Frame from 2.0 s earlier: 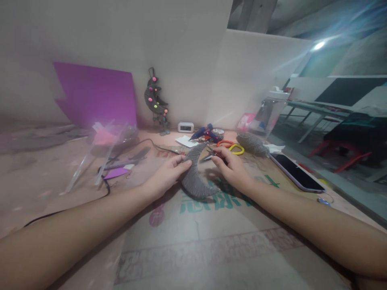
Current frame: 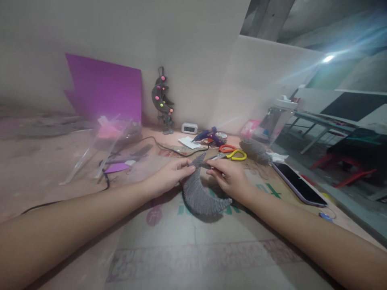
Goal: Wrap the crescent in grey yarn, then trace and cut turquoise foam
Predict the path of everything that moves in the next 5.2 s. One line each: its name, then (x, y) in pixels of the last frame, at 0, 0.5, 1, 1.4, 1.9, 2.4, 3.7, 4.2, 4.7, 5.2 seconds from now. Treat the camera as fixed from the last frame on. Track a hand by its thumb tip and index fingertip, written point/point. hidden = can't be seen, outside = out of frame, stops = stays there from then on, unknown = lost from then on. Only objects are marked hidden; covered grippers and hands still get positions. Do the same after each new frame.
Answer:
grey yarn-wrapped crescent: (193, 192) (194, 192) (195, 189) (195, 191) (193, 189) (193, 190) (194, 191) (194, 191) (192, 180) (191, 171)
small thread snips: (207, 166) (207, 166) (207, 166) (207, 167) (208, 166) (207, 166) (207, 166) (208, 165) (213, 160) (216, 165)
left hand: (200, 169)/(191, 173) (201, 168)/(192, 171) (201, 168)/(192, 170) (201, 167)/(193, 170) (201, 166)/(193, 170) (201, 166)/(193, 169) (201, 167)/(192, 170) (200, 167)/(193, 170) (195, 159)/(189, 165) (191, 155)/(187, 157)
right hand: (207, 171)/(204, 167) (207, 171)/(204, 165) (207, 171)/(204, 167) (208, 171)/(205, 164) (208, 170)/(205, 164) (208, 170)/(204, 165) (207, 170)/(204, 166) (208, 170)/(204, 166) (211, 165)/(209, 161) (210, 168)/(212, 164)

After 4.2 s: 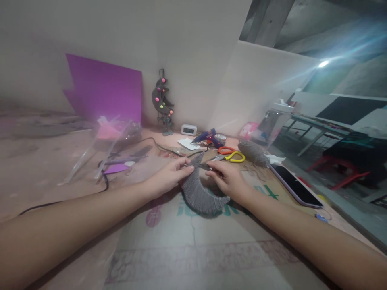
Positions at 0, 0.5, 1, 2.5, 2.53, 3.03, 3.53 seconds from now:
grey yarn-wrapped crescent: (193, 192) (191, 181) (190, 172) (194, 189) (193, 188) (193, 174) (193, 176)
small thread snips: (207, 167) (212, 161) (215, 166) (214, 159) (214, 159) (211, 161) (212, 162)
left hand: (200, 168)/(192, 171) (195, 160)/(189, 166) (190, 156)/(187, 159) (195, 173)/(196, 176) (194, 171)/(196, 174) (193, 163)/(192, 167) (192, 165)/(188, 171)
right hand: (207, 171)/(203, 167) (210, 166)/(208, 162) (209, 170)/(211, 166) (212, 165)/(209, 160) stops

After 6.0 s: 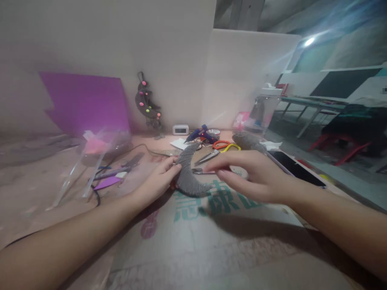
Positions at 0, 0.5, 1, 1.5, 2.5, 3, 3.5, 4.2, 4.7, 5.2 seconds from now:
grey yarn-wrapped crescent: (186, 176) (185, 177) (189, 177) (188, 180) (188, 182) (187, 180) (188, 183) (187, 180) (190, 179) (194, 180)
small thread snips: (203, 171) (200, 170) (204, 170) (202, 174) (209, 169) (210, 165) (209, 162) (210, 164) (216, 164) (218, 157)
left hand: (186, 167)/(184, 169) (186, 163)/(185, 169) (191, 173)/(187, 168) (188, 167)/(185, 173) (188, 168)/(185, 170) (187, 166)/(184, 171) (187, 169)/(185, 173) (186, 166)/(183, 171) (186, 165)/(184, 164) (188, 168)/(187, 166)
right hand: (217, 174)/(202, 177) (206, 172)/(200, 170) (208, 171)/(202, 169) (205, 172)/(202, 173) (208, 171)/(205, 167) (210, 167)/(207, 165) (209, 165)/(208, 165) (209, 166)/(208, 165) (211, 167)/(213, 168) (214, 162)/(215, 159)

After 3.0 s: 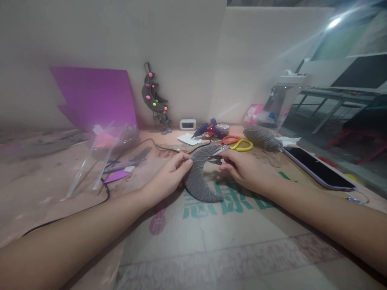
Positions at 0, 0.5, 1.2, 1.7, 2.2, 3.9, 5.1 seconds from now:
grey yarn-wrapped crescent: (196, 176) (196, 179) (196, 176) (199, 175) (203, 176) (144, 169) (151, 178)
small thread snips: (220, 160) (219, 158) (219, 159) (225, 159) (227, 152) (192, 134) (179, 177)
left hand: (196, 162)/(192, 167) (196, 164)/(194, 169) (195, 162)/(192, 166) (195, 160)/(193, 159) (197, 163)/(195, 161) (131, 146)/(134, 157) (144, 173)/(145, 179)
right hand: (221, 163)/(216, 161) (220, 161)/(217, 161) (220, 162)/(218, 161) (221, 163)/(223, 164) (224, 157)/(225, 155) (188, 135)/(193, 142) (167, 176)/(170, 179)

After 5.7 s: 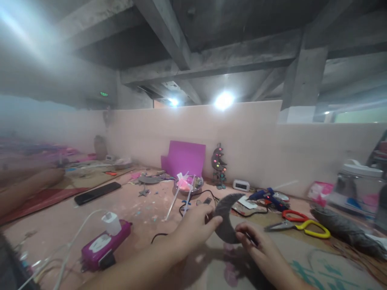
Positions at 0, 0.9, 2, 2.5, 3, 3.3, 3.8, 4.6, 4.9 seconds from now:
grey yarn-wrapped crescent: (223, 220) (219, 209) (223, 224) (226, 243) (232, 255) (217, 224) (224, 235) (238, 254) (240, 255)
small thread snips: (249, 237) (243, 231) (250, 245) (252, 225) (253, 234) (247, 220) (245, 235) (248, 237) (248, 238)
left hand: (220, 218)/(211, 225) (216, 203)/(210, 207) (218, 214)/(215, 211) (220, 227)/(219, 225) (232, 232)/(231, 241) (216, 213)/(214, 216) unknown
right hand: (236, 233)/(235, 237) (237, 235)/(232, 231) (245, 258)/(242, 255) (242, 226)/(244, 227) (238, 231)/(243, 237) (240, 222)/(240, 223) (245, 238)/(242, 234) (247, 241)/(246, 236) (247, 240)/(246, 238)

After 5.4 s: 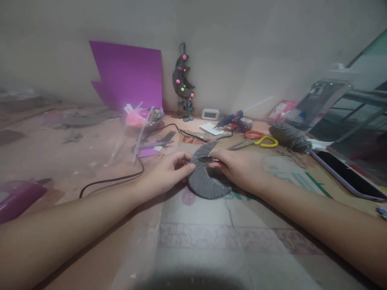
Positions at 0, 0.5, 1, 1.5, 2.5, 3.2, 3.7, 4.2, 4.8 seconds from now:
small thread snips: (210, 160) (210, 158) (209, 158) (211, 156) (213, 154) (212, 154) (212, 154) (216, 150) (213, 154)
left hand: (199, 167)/(195, 169) (195, 167)/(198, 164) (197, 168)/(201, 166) (197, 166)/(200, 163) (195, 168)/(201, 162) (194, 167)/(201, 156) (197, 169)/(202, 158) (196, 167)/(198, 159) (195, 167)/(198, 159)
right hand: (210, 163)/(209, 161) (209, 162)/(210, 158) (210, 161)/(210, 160) (213, 158)/(210, 157) (213, 157)/(211, 153) (213, 158)/(211, 156) (214, 156)/(212, 157) (215, 154)/(213, 149) (212, 157)/(212, 157)

